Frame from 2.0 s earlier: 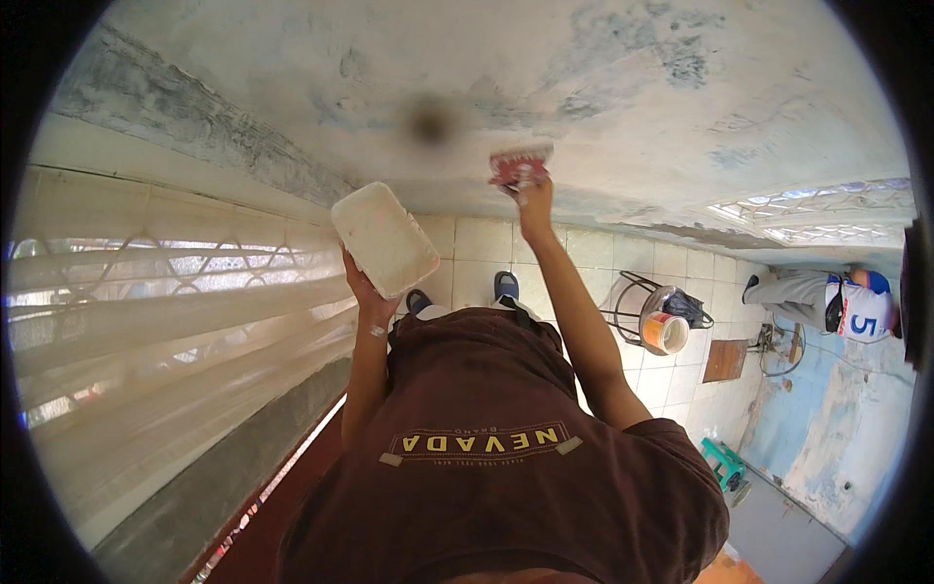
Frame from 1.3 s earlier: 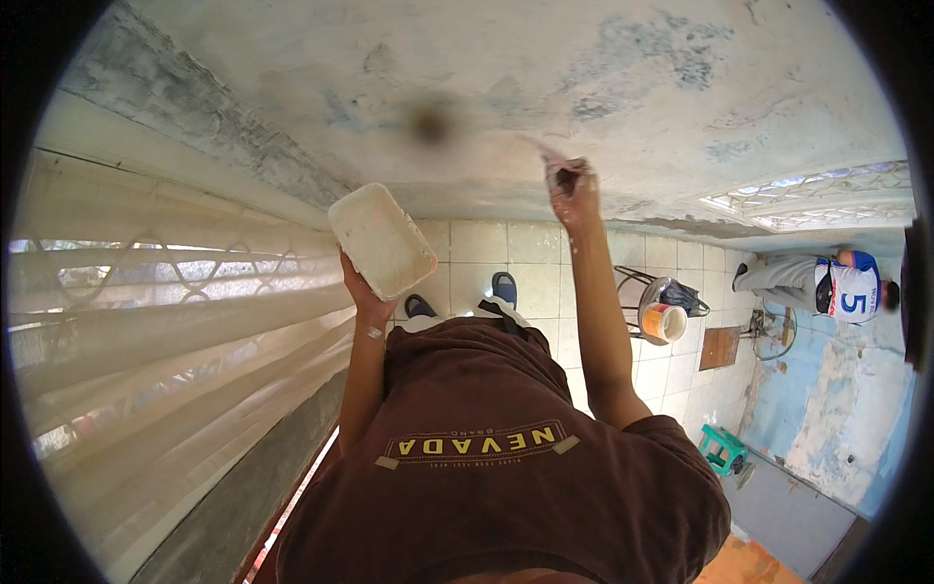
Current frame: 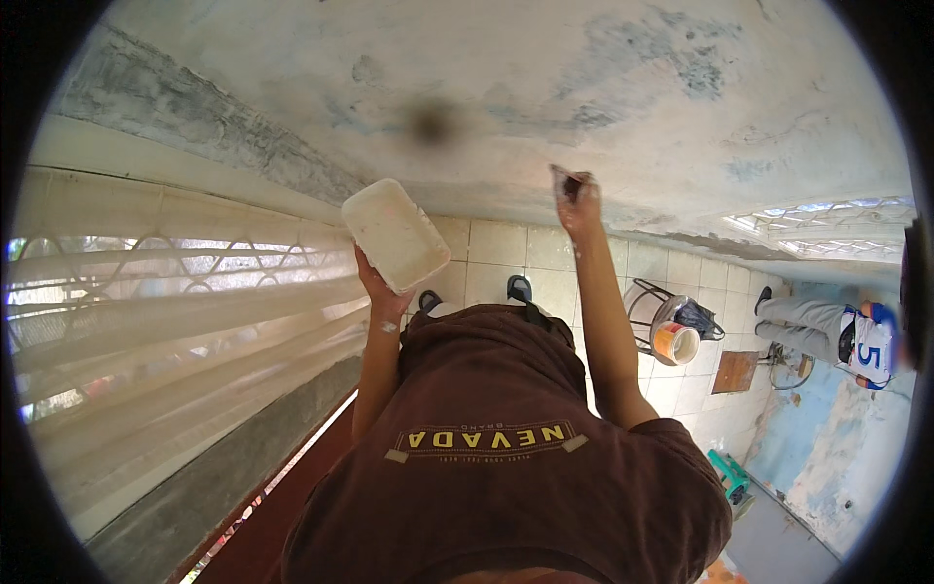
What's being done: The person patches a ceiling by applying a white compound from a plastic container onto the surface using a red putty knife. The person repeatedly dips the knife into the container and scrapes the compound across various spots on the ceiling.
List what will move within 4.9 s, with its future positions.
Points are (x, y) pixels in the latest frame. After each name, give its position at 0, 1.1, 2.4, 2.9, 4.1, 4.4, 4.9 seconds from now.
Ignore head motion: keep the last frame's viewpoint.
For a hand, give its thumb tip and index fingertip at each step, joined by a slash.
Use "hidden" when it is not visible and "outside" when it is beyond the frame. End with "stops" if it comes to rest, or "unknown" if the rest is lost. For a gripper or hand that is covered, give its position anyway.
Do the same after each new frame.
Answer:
white rectangular plastic container: (395, 235) (387, 217) (395, 220) (397, 221) (385, 231) stops
red putty knife: (565, 181) (600, 90) (573, 110) (543, 195) (546, 155) (638, 136) (550, 139)
left hand: (358, 239)/(383, 216) (347, 222)/(377, 199) (355, 223)/(386, 202) (356, 226)/(386, 204) unknown
right hand: (587, 170)/(573, 165) (642, 112)/(613, 101) (597, 133)/(583, 128) (559, 189)/(542, 187) (569, 149)/(555, 143) (655, 148)/(640, 137) (571, 137)/(553, 137)

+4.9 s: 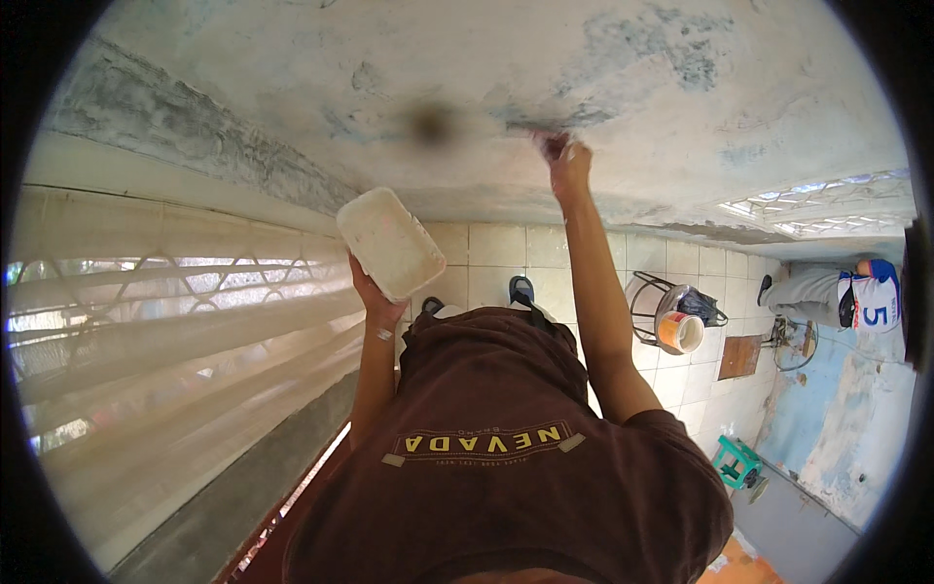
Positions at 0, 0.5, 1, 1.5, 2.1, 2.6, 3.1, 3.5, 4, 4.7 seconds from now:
white rectangular plastic container: (390, 244) (413, 240) (410, 241) (436, 240) (461, 251) (479, 262) (476, 261) (473, 260) (448, 260) (385, 254)
red putty knife: (544, 139) (552, 115) (561, 182) (622, 113) (563, 187) (593, 179) (610, 167) (579, 133) (589, 186) (603, 47)
left hand: (349, 251)/(376, 226) (371, 246)/(398, 222) (371, 248)/(397, 224) (400, 245)/(423, 223) (426, 257)/(449, 229) (442, 276)/(466, 241) unknown
right hand: (565, 135)/(547, 136) (575, 136)/(566, 135) (582, 174)/(564, 177) (636, 143)/(630, 132) (582, 188)/(570, 183) (602, 168)/(597, 165) (619, 173)/(616, 171) (591, 141)/(582, 137) (607, 192)/(593, 187) (649, 94)/(621, 73)

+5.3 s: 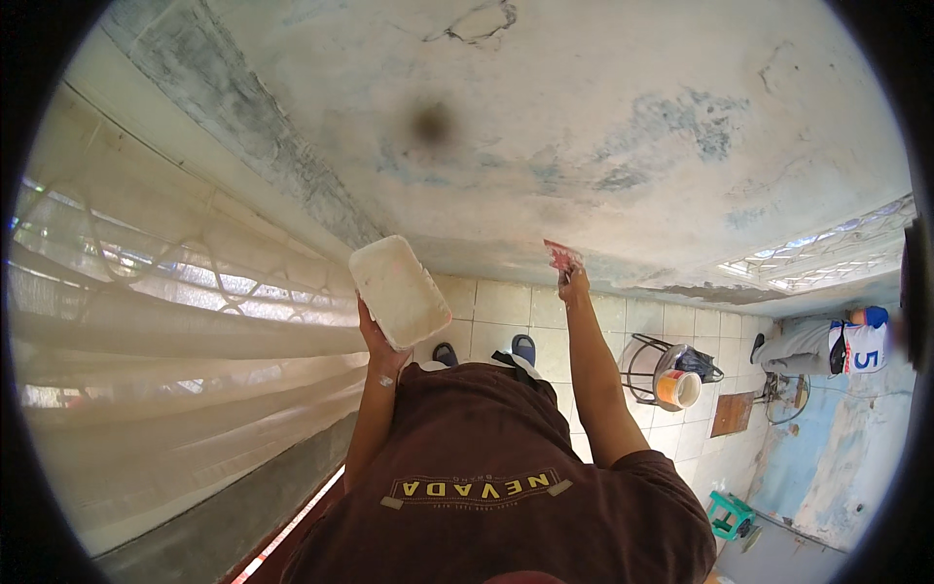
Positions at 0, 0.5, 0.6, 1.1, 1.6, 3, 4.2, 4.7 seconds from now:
white rectangular plastic container: (400, 292) (436, 285) (442, 284) (474, 275) (524, 272) (569, 286) stops
red putty knife: (562, 257) (644, 181) (681, 150) (593, 241) (642, 244) (620, 278) (602, 298) (616, 284)
left hand: (361, 294)/(389, 274) (395, 281)/(425, 265) (403, 280)/(434, 263) (443, 277)/(464, 259) (481, 266)/(506, 246) (539, 289)/(557, 260) stops
right hand: (571, 255)/(568, 250) (660, 186)/(645, 178) (701, 187)/(691, 170) (601, 247)/(598, 247) (659, 252)/(657, 245) (624, 278)/(626, 268) (609, 291)/(612, 285) (620, 281)/(626, 276)

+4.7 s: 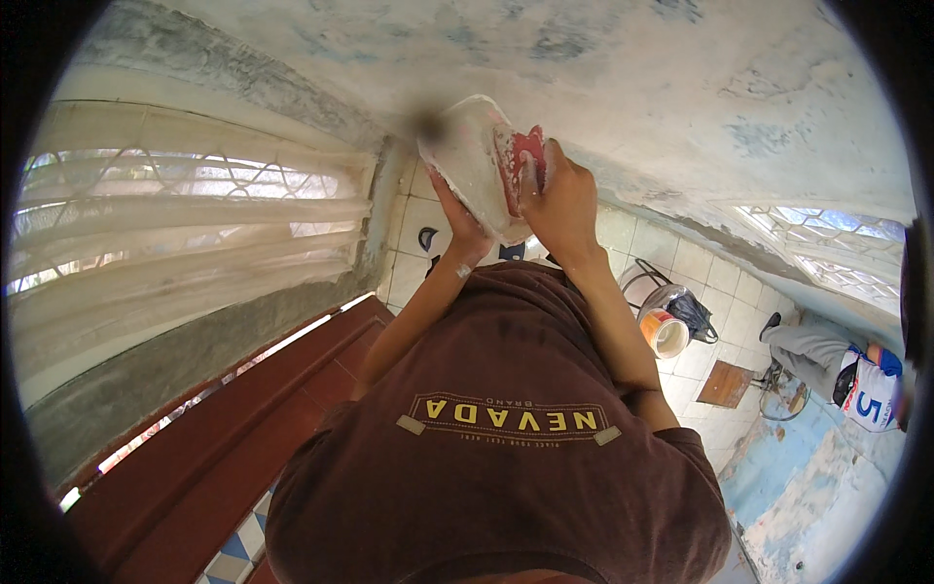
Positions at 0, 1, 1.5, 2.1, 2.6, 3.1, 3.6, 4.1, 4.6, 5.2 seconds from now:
white rectangular plastic container: (476, 166) (481, 157) (419, 162) (373, 140) (361, 130) (349, 135) (357, 134) (364, 133) (371, 132) (366, 138)
red putty knife: (521, 166) (581, 157) (555, 142) (502, 71) (551, 51) outside outside (573, 84) (525, 84) (497, 70)
left hand: (426, 168)/(468, 137) (426, 156)/(469, 130) (375, 168)/(408, 139) (329, 148)/(359, 123) (319, 132)/(352, 111) (314, 131)/(346, 115) unknown
right hand: (526, 164)/(540, 160) (590, 156)/(562, 149) (577, 147)/(571, 140) (526, 73)/(508, 70) (583, 67)/(562, 57) outside outside (594, 73)/(568, 77) (554, 75)/(528, 70) (528, 55)/(491, 56)

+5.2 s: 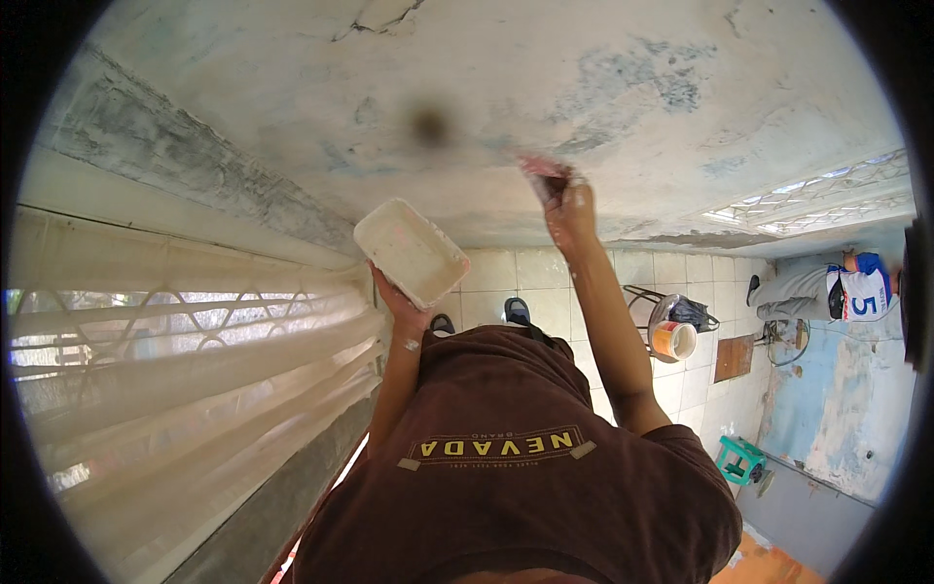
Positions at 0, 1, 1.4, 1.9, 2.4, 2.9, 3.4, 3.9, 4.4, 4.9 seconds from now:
white rectangular plastic container: (412, 254) (415, 250) (420, 250) (417, 250) (415, 249) (417, 246) (420, 244) (427, 246) (443, 242) (461, 240)
red putty knife: (546, 175) (621, 107) (544, 132) (538, 182) (615, 96) (575, 154) (531, 191) (617, 180) (650, 148) (616, 165)
right hand: (570, 158)/(538, 162) (649, 120)/(631, 112) (562, 123)/(536, 119) (566, 170)/(539, 173) (660, 117)/(632, 110) (583, 148)/(570, 146) (550, 191)/(534, 186) (634, 186)/(617, 173) (674, 154)/(660, 138) (632, 159)/(612, 158)

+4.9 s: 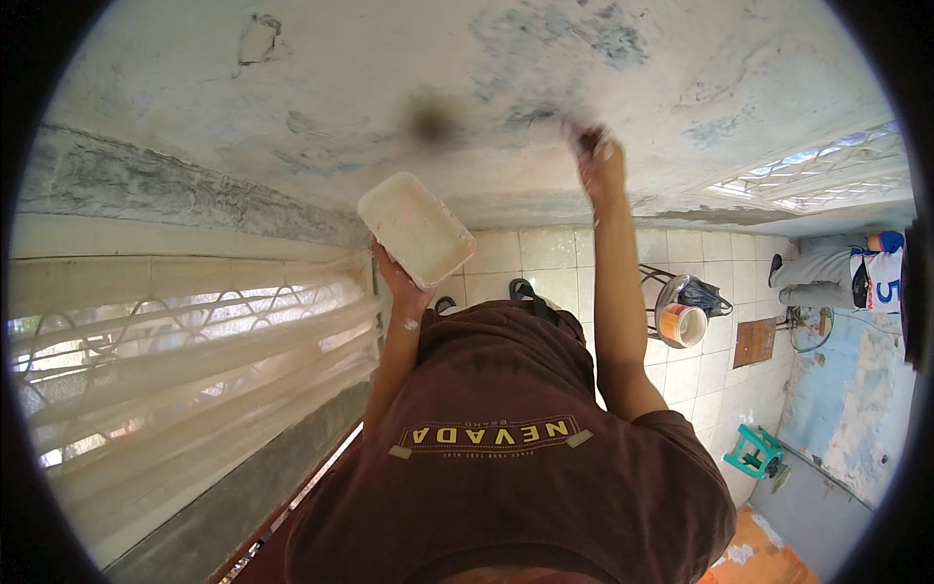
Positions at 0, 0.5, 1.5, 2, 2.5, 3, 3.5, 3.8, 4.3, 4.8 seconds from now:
white rectangular plastic container: (416, 231) (439, 234) (448, 254) (463, 253) (456, 252) (458, 247) (456, 250) (455, 252) stops
red putty knife: (582, 137) (560, 176) (549, 141) (561, 201) (670, 96) (556, 171) (614, 116) (579, 105) (554, 202) (621, 95)
left hand: (374, 238)/(400, 213) (399, 243)/(424, 218) (411, 273)/(431, 241) (424, 271)/(442, 238) (416, 270)/(439, 236) (417, 264)/(439, 233) unknown
right hand: (600, 130)/(577, 130) (577, 169)/(561, 167) (560, 157)/(554, 154) (568, 195)/(558, 195) (683, 119)/(674, 109) (567, 179)/(561, 179) (629, 118)/(619, 109) (597, 129)/(585, 124) (564, 186)/(551, 195) (641, 119)/(630, 107)

